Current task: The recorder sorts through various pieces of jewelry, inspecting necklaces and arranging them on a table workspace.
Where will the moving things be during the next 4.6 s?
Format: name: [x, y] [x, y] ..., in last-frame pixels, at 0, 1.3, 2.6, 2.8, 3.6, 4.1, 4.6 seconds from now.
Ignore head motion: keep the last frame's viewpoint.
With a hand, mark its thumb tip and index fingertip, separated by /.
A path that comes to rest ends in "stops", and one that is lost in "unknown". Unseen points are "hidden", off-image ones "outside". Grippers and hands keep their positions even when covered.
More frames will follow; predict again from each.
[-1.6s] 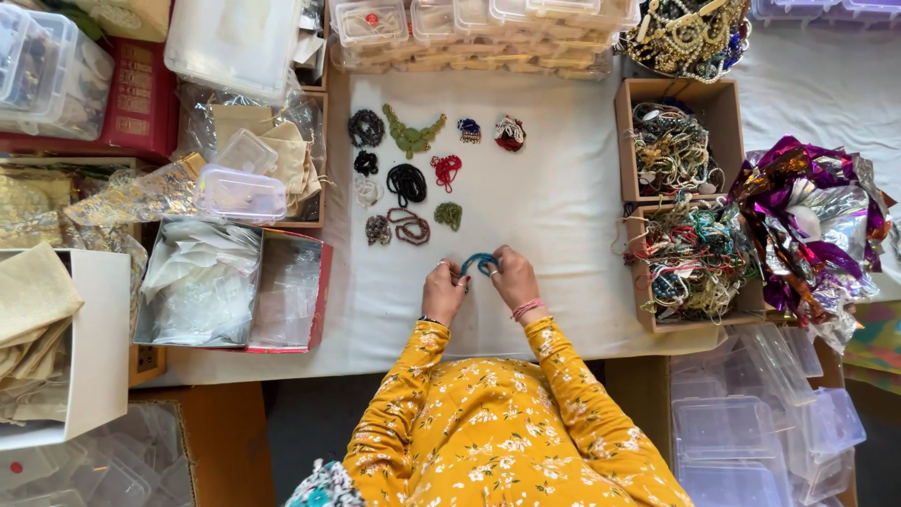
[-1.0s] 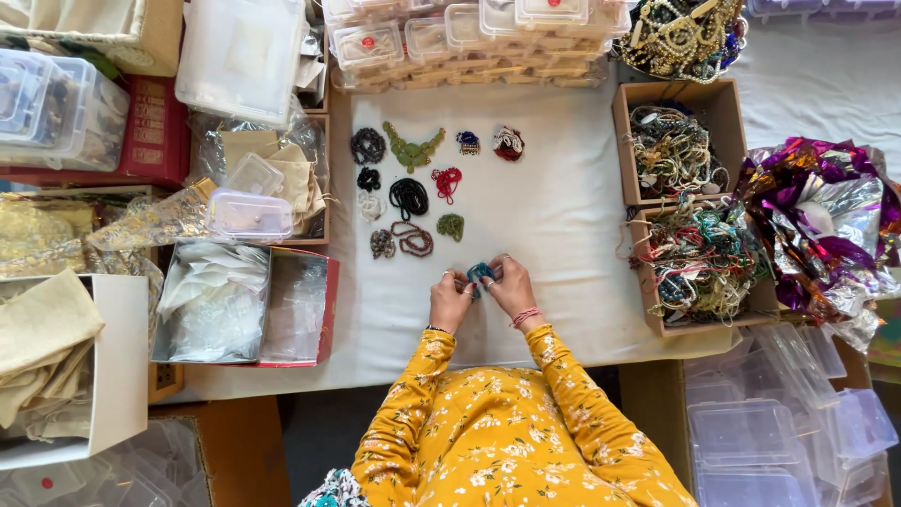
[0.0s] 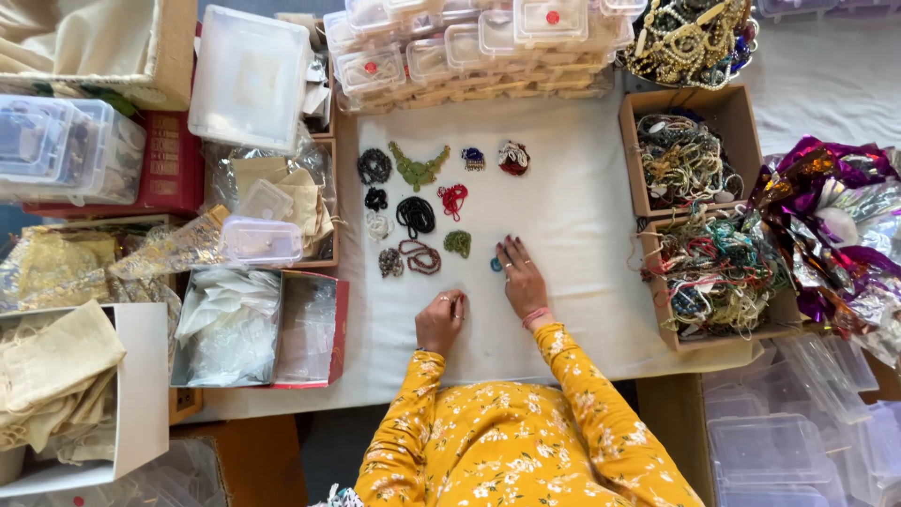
teal bead necklace: [498, 262] [495, 200] stops
right hand: [514, 271]/[495, 245] [481, 237]/[491, 199] [773, 277]/[787, 260] [688, 276]/[685, 256] [683, 267]/[679, 252] [682, 278]/[676, 249] [729, 278]/[731, 258]

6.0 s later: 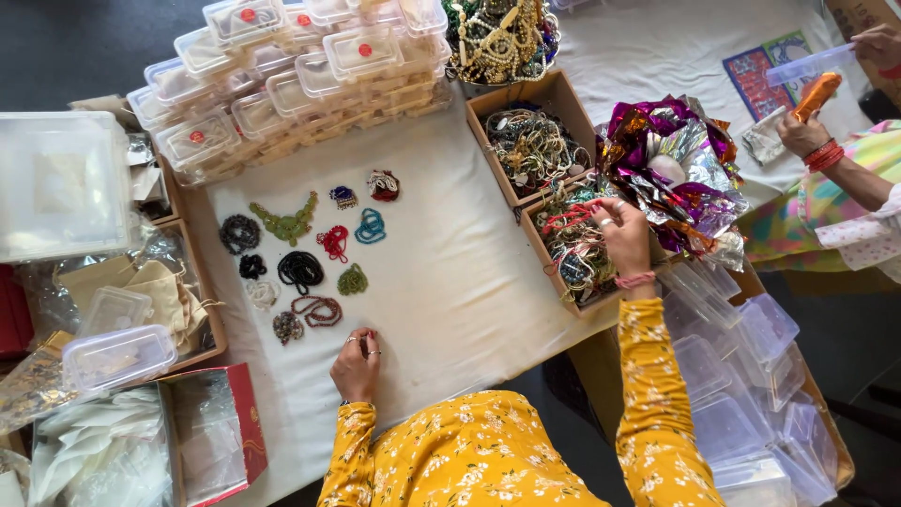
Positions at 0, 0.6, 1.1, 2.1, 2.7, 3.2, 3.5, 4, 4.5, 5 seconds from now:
thin red bead strand: [567, 217] [425, 354] [428, 327] [460, 339] [584, 241] [554, 252] stops
thin cream bead strand: hidden hidden hidden hidden hidden [569, 196] [578, 193] [527, 261] [485, 302] [452, 332]
pale blue bead necklace: hidden hidden hidden hidden hidden hidden hidden [509, 248] [427, 279] [427, 279]
left hand: [369, 336]/[369, 331] [418, 330]/[425, 321] [370, 331]/[376, 327] [429, 348]/[431, 340] [385, 342]/[389, 337] [383, 337]/[389, 336] [380, 336]/[386, 334] [445, 343]/[411, 300] [442, 352]/[448, 326] [414, 334]/[420, 326]
right hand: [596, 210]/[588, 206] [465, 268]/[452, 264] [489, 271]/[484, 267] [436, 346]/[431, 331] [571, 246]/[561, 242] [569, 192]/[575, 196] [622, 194]/[609, 194] [559, 234]/[546, 236] [437, 357]/[427, 347] [472, 320]/[484, 302]

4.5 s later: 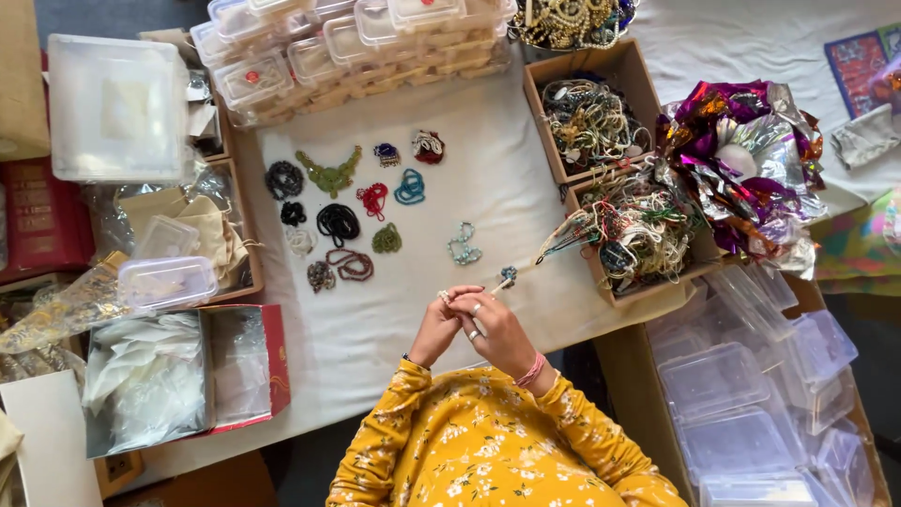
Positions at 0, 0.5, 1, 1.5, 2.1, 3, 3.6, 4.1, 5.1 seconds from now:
thin cream bead strand: [518, 272] [482, 299] [468, 279] [476, 276] [478, 274] [477, 298] [529, 273] [664, 233] hidden
pale blue bead necklace: [463, 245] [463, 245] [463, 245] [463, 245] [463, 245] [466, 246] [489, 280] [730, 174] [441, 287]
dark blue-gray bead strand: [508, 276] [510, 277] [510, 279] [546, 264] [584, 238] [553, 235] [553, 235] hidden hidden
left hand: [469, 316]/[478, 292] [444, 296]/[451, 289] [421, 283]/[431, 280] [421, 282]/[430, 279] [436, 282]/[446, 284] [465, 310]/[464, 319] [491, 317]/[490, 306] [474, 309]/[474, 299] [436, 296]/[442, 289]
right hand: [462, 317]/[453, 305] [503, 290]/[518, 273] [516, 279]/[513, 271] [561, 264]/[556, 263] [612, 234]/[613, 227] [472, 263]/[479, 238] [499, 284]/[498, 278] [750, 190]/[749, 192] [462, 275]/[459, 272]

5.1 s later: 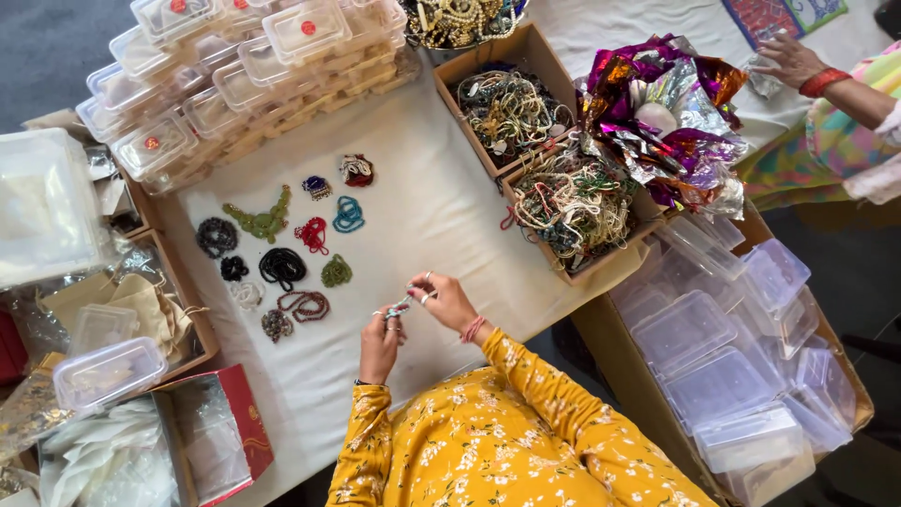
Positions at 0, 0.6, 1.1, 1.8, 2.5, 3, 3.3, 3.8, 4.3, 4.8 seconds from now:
pale blue bead necklace: [398, 306] [385, 297] [390, 298] [385, 296] [389, 293] [380, 296] [374, 284] [372, 267] [370, 251] [370, 251]
left hand: [395, 316]/[400, 308] [380, 312]/[362, 290] [375, 315]/[360, 313] [378, 317]/[363, 311] [389, 311]/[377, 302] [353, 313]/[350, 312] [355, 322]/[348, 317] [362, 318]/[355, 315] stops
right hand: [411, 291]/[408, 288] [422, 295]/[404, 278] [420, 287]/[422, 283] [400, 305]/[406, 296] [396, 291]/[400, 287] [382, 314]/[371, 281] [385, 291]/[361, 278] [362, 289]/[351, 253] [501, 132]/[510, 111] [542, 136]/[546, 118]

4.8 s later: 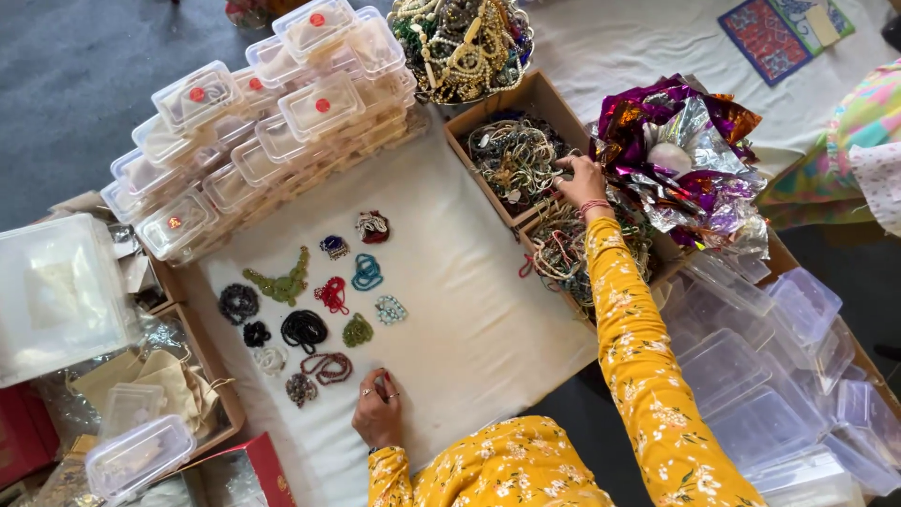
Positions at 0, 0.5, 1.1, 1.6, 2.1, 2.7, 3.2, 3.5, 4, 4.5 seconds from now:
white pearl necklace: hidden hidden hidden hidden hidden [514, 59] [498, 35] [513, 21] [525, 37] [563, 31]
pearl necklace with gold beaded pendant: hidden hidden hidden hidden hidden hidden [460, 57] [472, 39] [466, 73] [478, 100]
right hand: [556, 180]/[560, 162] [558, 137]/[554, 127] [544, 189]/[553, 178] [530, 158]/[528, 156] [533, 151]/[531, 146] [500, 87]/[506, 72] [530, 18]/[529, 13] outside outside outside

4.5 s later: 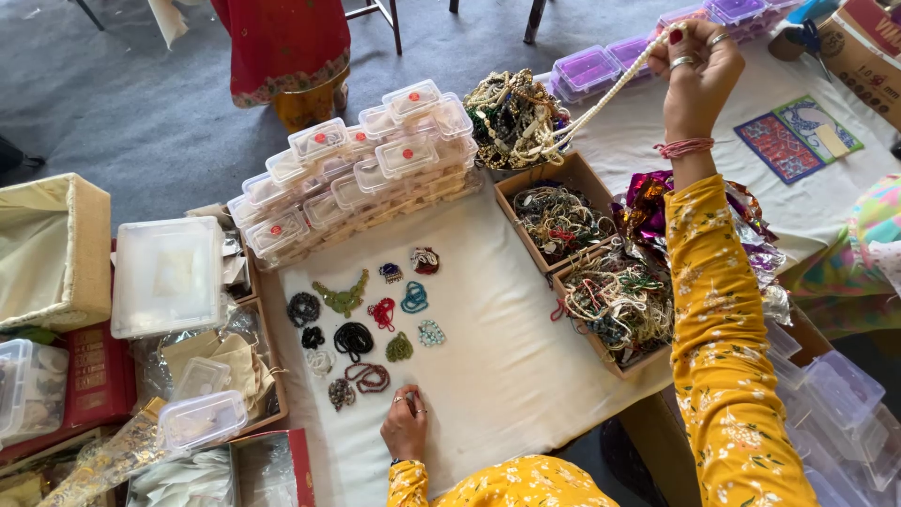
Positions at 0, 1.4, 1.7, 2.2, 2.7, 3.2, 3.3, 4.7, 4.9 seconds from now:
white pearl necklace: [608, 93] [655, 256] [650, 252] [663, 281] [524, 350] [474, 342] [476, 343] [458, 353] [458, 353]
pearl necklace with gold beaded pendant: [536, 138] [591, 232] [588, 228] [525, 264] [482, 399] [474, 410] [471, 410] [493, 404] [486, 411]
chunky ivory pendant necklace: hidden [539, 136] [543, 143] [536, 162] stops
left hand: [415, 394]/[413, 391] [409, 395]/[409, 391] [410, 394]/[409, 389] [514, 364]/[471, 322] [471, 380]/[462, 372] [456, 407]/[470, 402] [459, 410]/[472, 400] [431, 412]/[413, 382] [497, 438]/[463, 362]
right hand: [679, 28]/[674, 29] [691, 219]/[692, 214] [694, 221]/[699, 217] [813, 291]/[822, 273] [577, 300]/[572, 292] [490, 350]/[492, 332] [479, 388]/[479, 362] [569, 425]/[562, 415] [509, 475]/[498, 475]

